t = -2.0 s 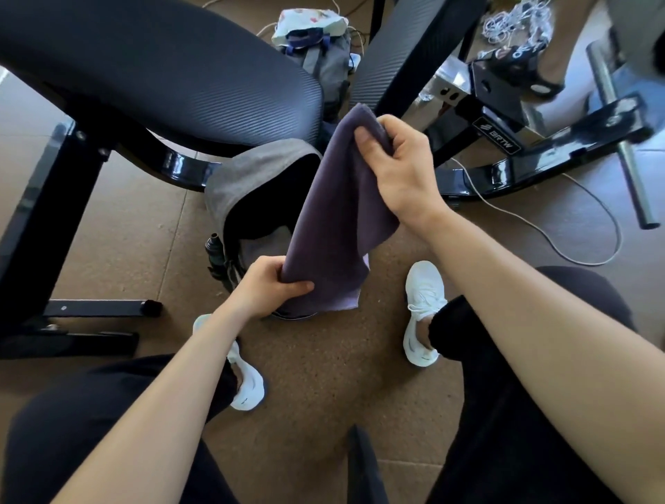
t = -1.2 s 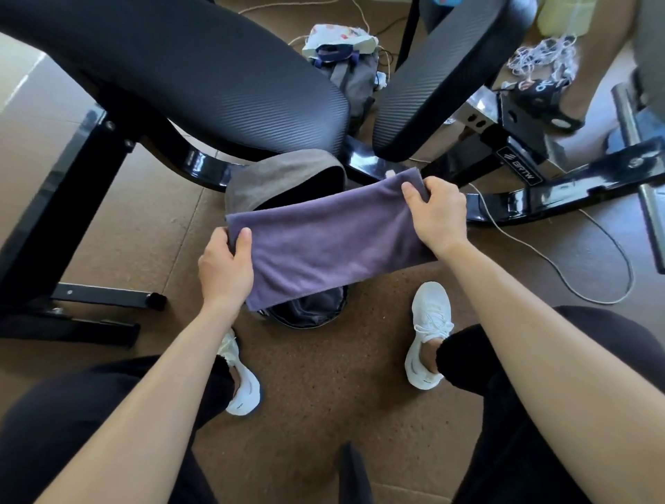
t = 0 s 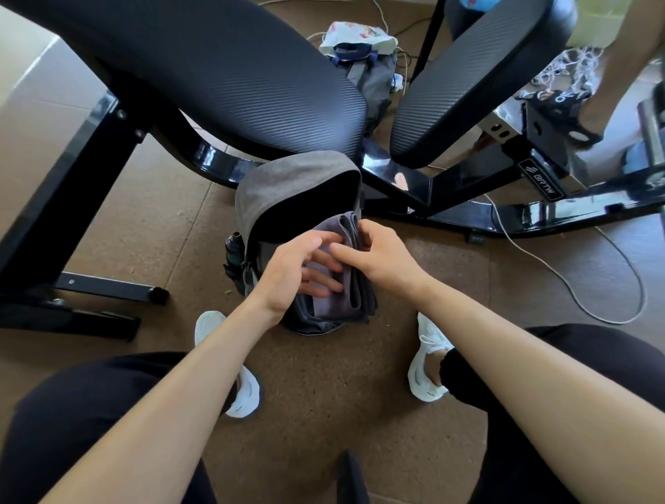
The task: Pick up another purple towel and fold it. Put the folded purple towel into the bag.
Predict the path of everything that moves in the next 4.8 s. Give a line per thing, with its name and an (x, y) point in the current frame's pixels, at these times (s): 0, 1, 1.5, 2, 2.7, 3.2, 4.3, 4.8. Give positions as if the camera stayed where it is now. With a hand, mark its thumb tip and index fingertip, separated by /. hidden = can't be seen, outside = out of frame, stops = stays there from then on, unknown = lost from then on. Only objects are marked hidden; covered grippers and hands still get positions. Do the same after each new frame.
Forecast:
purple towel: (339, 265) (326, 254) (339, 256) (321, 252) (295, 240) (308, 250) hidden hidden
left hand: (318, 237)/(342, 240) (316, 260)/(286, 229) (338, 262)/(336, 230) (322, 243)/(317, 237) (297, 249)/(280, 229) (304, 260)/(297, 236) (315, 254)/(306, 243) (317, 258)/(318, 243)
right hand: (330, 246)/(337, 242) (353, 232)/(349, 241) (336, 228)/(334, 240) (334, 233)/(324, 235) (334, 194)/(342, 175) (341, 180)/(343, 157) (338, 190)/(333, 166) (332, 193)/(326, 170)

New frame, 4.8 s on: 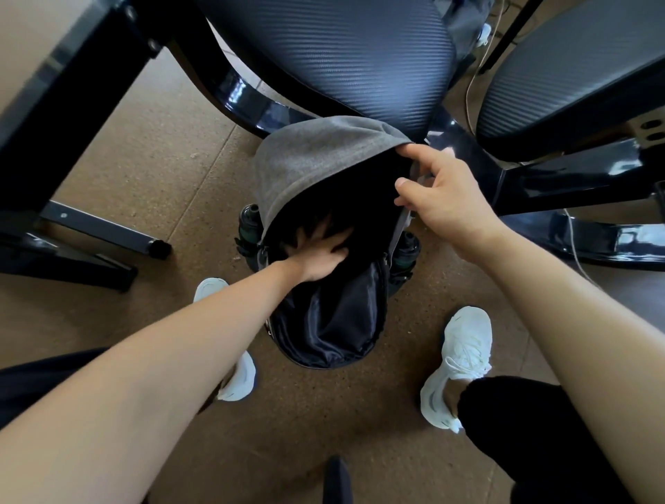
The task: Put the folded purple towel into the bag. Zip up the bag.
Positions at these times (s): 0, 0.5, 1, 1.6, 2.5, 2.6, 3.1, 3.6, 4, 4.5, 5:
left hand: (349, 249)/(351, 229) (304, 363)/(324, 343) (315, 249)/(320, 240) (315, 187)/(326, 176) (334, 186)/(345, 181) (335, 187)/(347, 180) (334, 192)/(349, 187) (335, 186)/(349, 182) (341, 192)/(355, 182) (409, 218)/(406, 202) (406, 202)/(406, 195)
right hand: (398, 181)/(395, 144) (387, 195)/(387, 156) (397, 174)/(389, 165) (412, 197)/(380, 188) (393, 268)/(395, 262) (391, 267)/(392, 266) (383, 267)/(380, 269) (405, 265)/(394, 265) (416, 203)/(410, 220) (413, 222)/(411, 231) (397, 216)/(407, 201)

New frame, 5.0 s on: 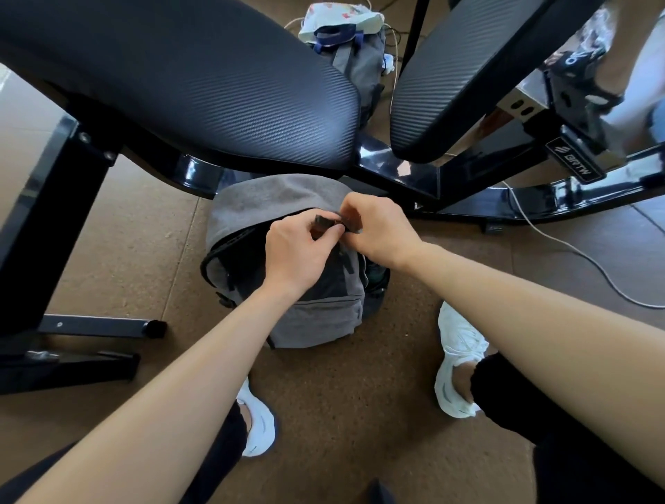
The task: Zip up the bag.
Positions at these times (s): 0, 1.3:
gray and black backpack: (293, 262) (275, 275)
left hand: (340, 223)/(339, 217) (194, 251)/(196, 248)
right hand: (340, 237)/(345, 221) (245, 230)/(249, 224)

